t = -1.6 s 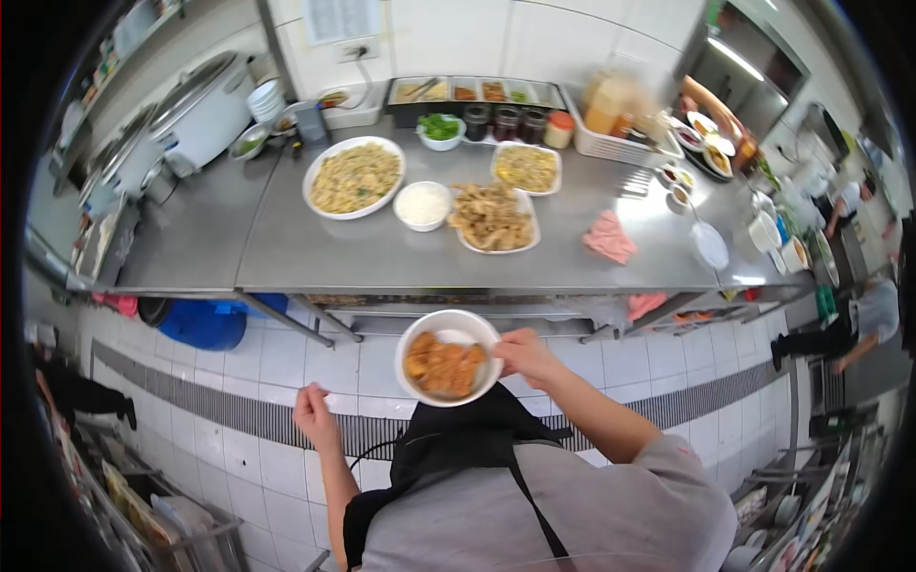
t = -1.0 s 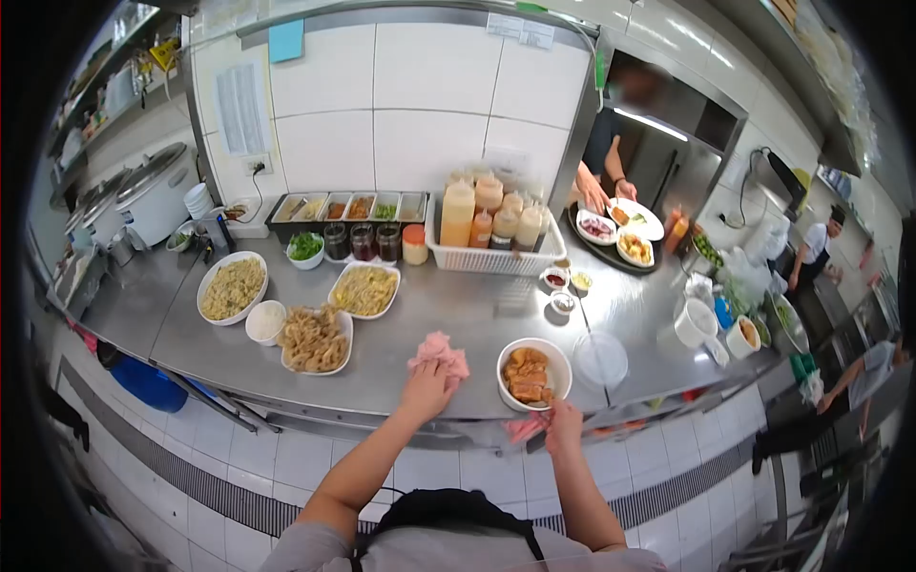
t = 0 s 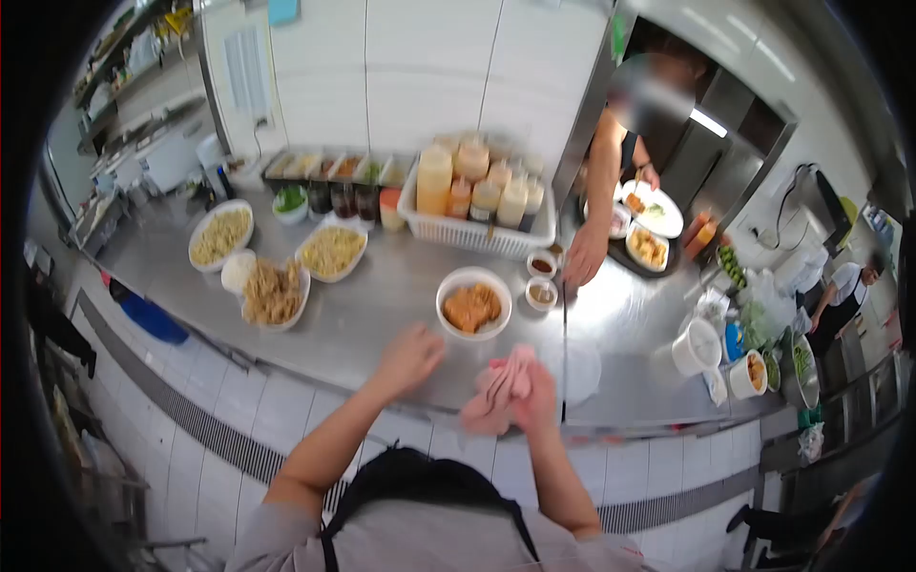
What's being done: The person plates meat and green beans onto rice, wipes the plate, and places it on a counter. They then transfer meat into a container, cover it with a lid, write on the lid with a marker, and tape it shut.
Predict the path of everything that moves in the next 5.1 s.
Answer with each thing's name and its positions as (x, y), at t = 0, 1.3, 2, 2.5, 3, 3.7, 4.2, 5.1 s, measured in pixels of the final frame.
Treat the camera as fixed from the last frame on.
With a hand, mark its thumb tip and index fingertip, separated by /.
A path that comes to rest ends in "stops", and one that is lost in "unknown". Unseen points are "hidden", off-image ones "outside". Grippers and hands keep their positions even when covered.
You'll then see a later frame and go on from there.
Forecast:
clear round plastic lid: (572, 370) (572, 370) (572, 370) (572, 370) (597, 352) (433, 307) (433, 293) (433, 293)
pink cloth: (499, 390) (411, 331) (411, 331) (460, 351) (480, 358) stops
left hand: (440, 352)/(440, 344) (397, 324)/(402, 318) (368, 311)/(376, 299) (367, 309)/(368, 289) (367, 293)/(369, 281) (410, 261)/(420, 266) (408, 257)/(406, 242) (529, 329)/(527, 300)
right hand: (524, 357)/(511, 350) (452, 341)/(449, 328) (488, 328)/(494, 312) (487, 351)/(499, 335) (621, 351)/(630, 341) (437, 281)/(450, 263) (462, 281)/(476, 264) (756, 383)/(750, 388)

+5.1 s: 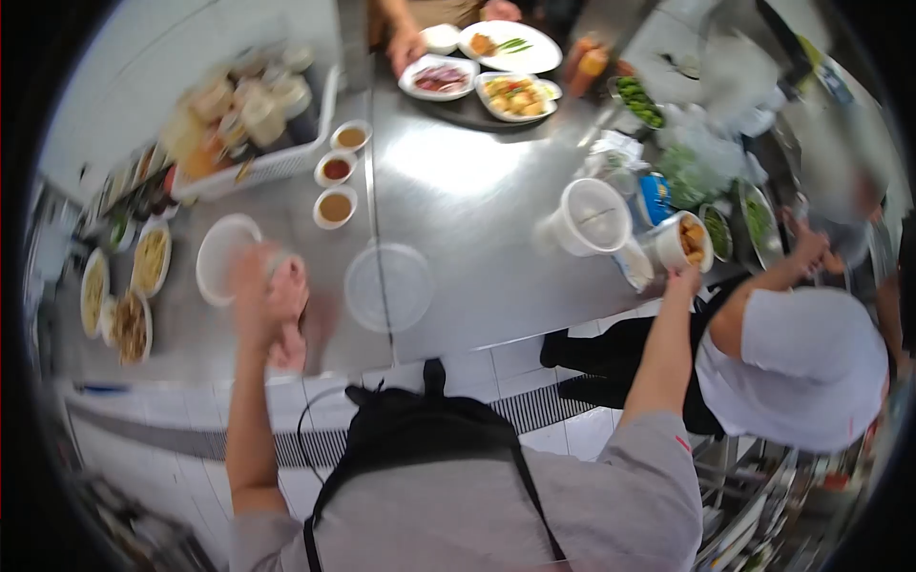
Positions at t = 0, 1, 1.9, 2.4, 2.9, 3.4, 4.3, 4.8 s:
white tub of brown food pieces: (683, 243) (415, 258) stops
clear round plastic lid: (388, 287) (411, 301) (412, 258) stops
pink cloth: (289, 310) (289, 310) (289, 310) (285, 293) (321, 320) (339, 320) (325, 318) (325, 318)
left hand: (288, 282)/(272, 248) (350, 273)/(355, 254) (380, 224)/(378, 203) (308, 326)/(297, 301) (332, 309)/(330, 318) (337, 299)/(329, 289) (659, 219)/(651, 207) (658, 217)/(650, 207)
right hand: (697, 255)/(690, 259) (481, 270)/(483, 258) (414, 233)/(420, 200) (472, 256)/(473, 232) (339, 346)/(342, 335) (457, 391)/(463, 391) (665, 200)/(661, 203) (682, 319)/(678, 321)

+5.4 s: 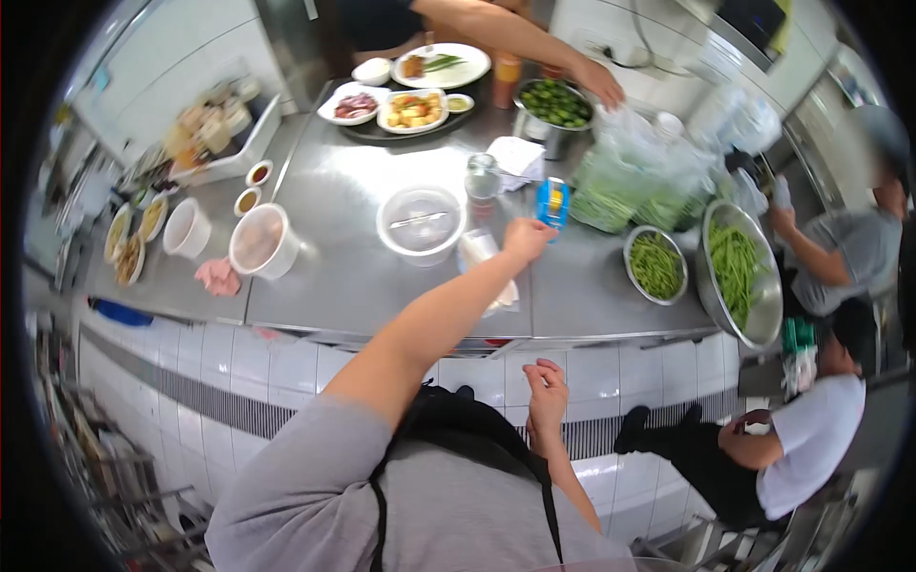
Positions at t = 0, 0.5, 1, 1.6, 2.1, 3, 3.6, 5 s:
strip of clear tape: (545, 303) (539, 303) (249, 236) (269, 248) hidden hidden hidden hidden
strip of clear tape: hidden hidden hidden hidden hidden (557, 278) (531, 307) (127, 332)
left hand: (553, 228)/(548, 234) (537, 216)/(533, 213) (212, 269)/(207, 273) (244, 263)/(241, 267) (284, 230)/(274, 214) (555, 231)/(548, 217) (565, 230)/(554, 231) (120, 330)/(116, 336)
right hand: (524, 366)/(523, 367) (534, 361)/(532, 364) (303, 193)/(311, 198) (289, 222)/(296, 230) (462, 191)/(456, 199) (553, 318)/(553, 324) (517, 376)/(518, 382) (162, 270)/(164, 267)

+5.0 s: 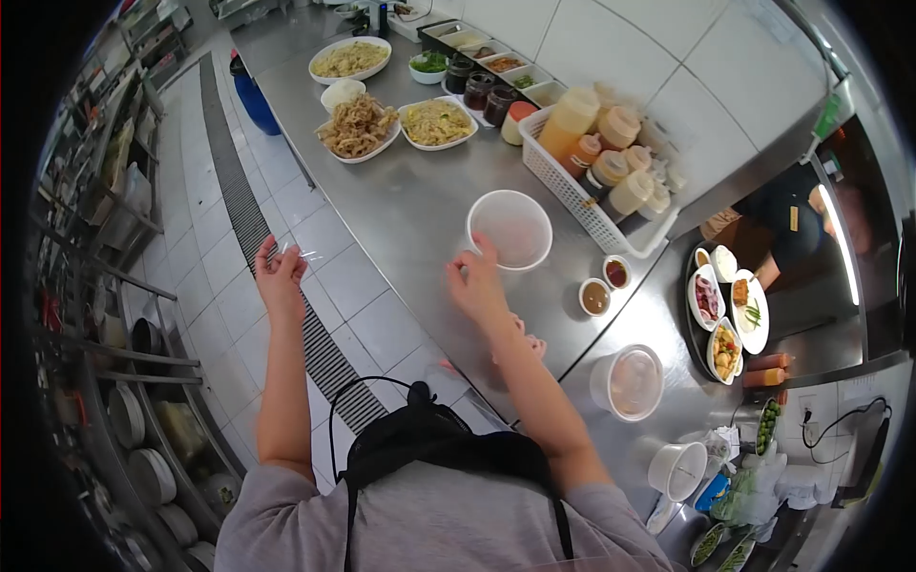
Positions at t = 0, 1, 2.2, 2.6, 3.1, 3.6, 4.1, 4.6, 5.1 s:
white tub of orange fried meat: (508, 232) (508, 232) (543, 334) (645, 467) stops
clear round plastic lid: (510, 230) (510, 230) (523, 315) (641, 464) stops
black marker: hidden hidden hidden hidden hidden hidden (679, 539) (693, 528) (675, 479)
black marker cap: hidden hidden hidden hidden hidden hidden (661, 533) (641, 492) (616, 445)
strip of clear tape: (303, 256) (453, 237) (518, 320) hidden hidden hidden hidden hidden hidden
left hand: (294, 244)/(273, 234) (397, 206)/(384, 196) (488, 311)/(500, 293) (625, 454)/(624, 450) (580, 467)/(579, 460) (588, 495)/(590, 487) (656, 535)/(669, 526) (640, 537)/(623, 541) (635, 441)/(612, 446)
right hand: (452, 264)/(459, 264) (528, 256)/(524, 263) (655, 456)/(656, 453) (711, 457)/(713, 450) (834, 493)/(838, 490) unknown

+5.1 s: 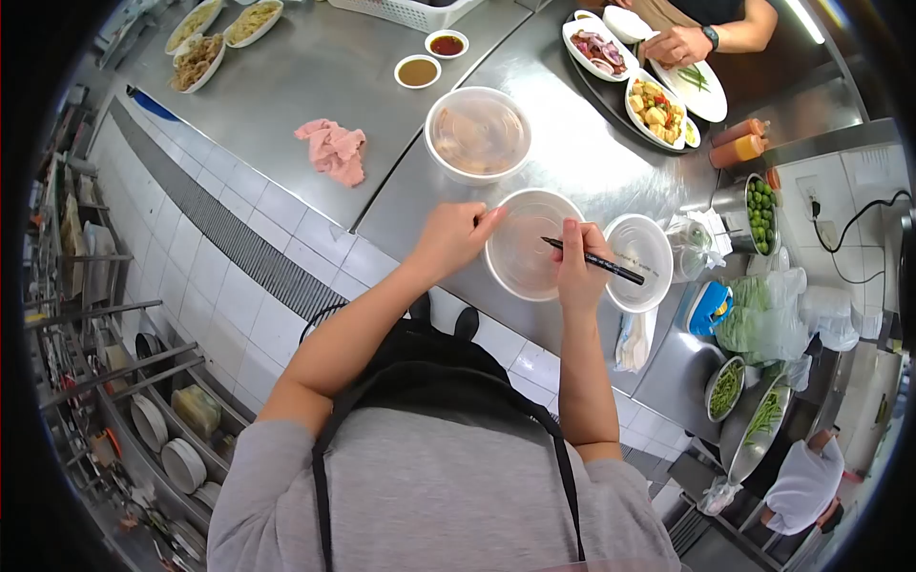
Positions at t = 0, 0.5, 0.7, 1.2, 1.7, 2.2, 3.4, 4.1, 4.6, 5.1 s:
black marker: (594, 260) (560, 251) (554, 251) (563, 254) (569, 256) (578, 256) (591, 257) (579, 254) (592, 258) (595, 260)
black marker cap: (477, 220) (473, 242) (472, 243) (472, 242) (472, 241) (473, 241) (468, 236) (469, 235) (465, 232) (462, 230)
left hand: (502, 208)/(477, 225) (498, 227)/(476, 250) (496, 228)/(473, 251) (495, 229)/(472, 250) (496, 228)/(474, 251) (496, 228)/(474, 249) (497, 228)/(480, 233) (500, 230)/(480, 233) (524, 247)/(498, 208) (479, 221)/(482, 203)
right hand: (573, 217)/(563, 231) (528, 219)/(537, 246) (523, 220)/(533, 245) (531, 220)/(540, 249) (536, 225)/(545, 250) (549, 220)/(554, 251) (563, 217)/(564, 247) (548, 217)/(551, 245) (567, 216)/(565, 246) (580, 216)/(571, 243)

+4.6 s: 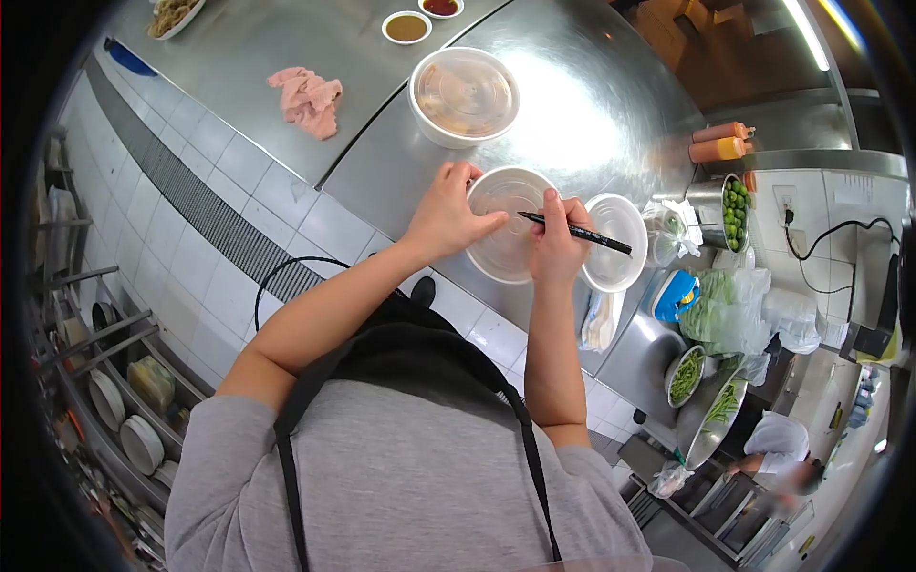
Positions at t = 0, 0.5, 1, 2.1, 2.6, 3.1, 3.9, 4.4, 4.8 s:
white tub of orange fried meat: (514, 225) (514, 225) (514, 225) (514, 225) (514, 225) (497, 211) (500, 207) (482, 208) (469, 206)
clear round plastic lid: (514, 225) (514, 225) (514, 225) (514, 225) (514, 225) (497, 210) (500, 207) (482, 208) (469, 206)
black marker: (577, 232) (579, 233) (576, 226) (542, 342) (547, 269) stops
left hand: (503, 215)/(478, 172) (458, 184)/(462, 166) (444, 207)/(449, 199) (457, 225)/(484, 194) (445, 225)/(459, 201) (431, 223)/(432, 213) (665, 159)/(670, 142) (695, 168)/(686, 161) (747, 174)/(747, 162)
right hand: (554, 187)/(548, 217) (567, 188)/(554, 215) (568, 188)/(548, 202) (544, 310)/(533, 315) (538, 276)/(538, 282) (535, 240)/(522, 263) (539, 230)/(528, 259) (519, 225)/(508, 252) (593, 244)/(566, 229)

